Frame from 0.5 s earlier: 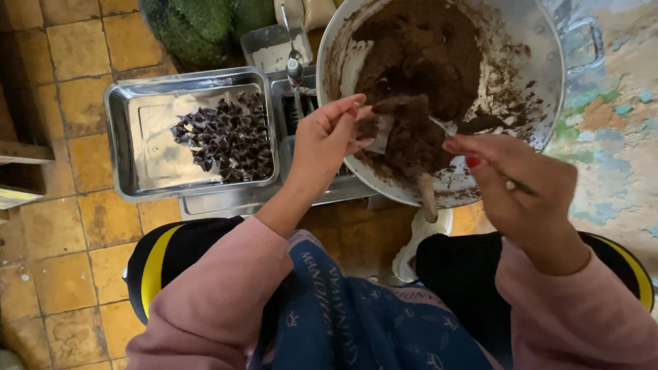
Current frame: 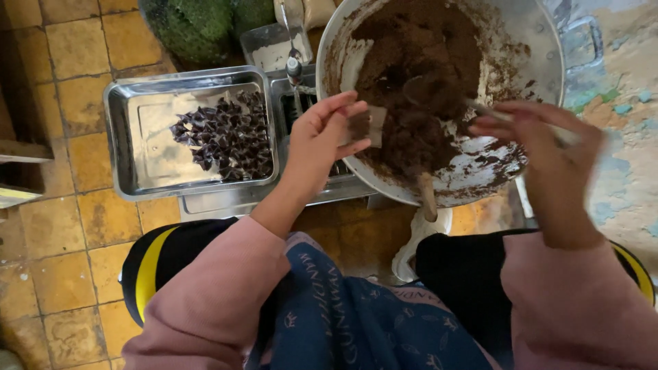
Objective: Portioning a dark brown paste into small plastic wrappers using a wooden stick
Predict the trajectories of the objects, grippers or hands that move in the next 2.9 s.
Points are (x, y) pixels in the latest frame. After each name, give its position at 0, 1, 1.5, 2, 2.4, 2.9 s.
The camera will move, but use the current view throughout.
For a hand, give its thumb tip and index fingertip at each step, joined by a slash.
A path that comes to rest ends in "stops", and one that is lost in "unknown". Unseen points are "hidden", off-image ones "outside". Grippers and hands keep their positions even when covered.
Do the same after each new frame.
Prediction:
small clear plastic wrapper with brown paste: (366, 125) (383, 148) (384, 165) (385, 168) (391, 167) (392, 162)
metal spoon: (477, 107) (383, 198) stops
left hand: (342, 109)/(354, 93) (361, 144)/(368, 110) (371, 170)/(384, 130) (369, 172)/(389, 133) (374, 162)/(390, 127) (386, 164)/(387, 119)
right hand: (508, 118)/(491, 116) (411, 166)/(422, 148) (408, 170)/(407, 167) (400, 169)/(402, 161) (402, 167)/(403, 161) (402, 169)/(406, 151)

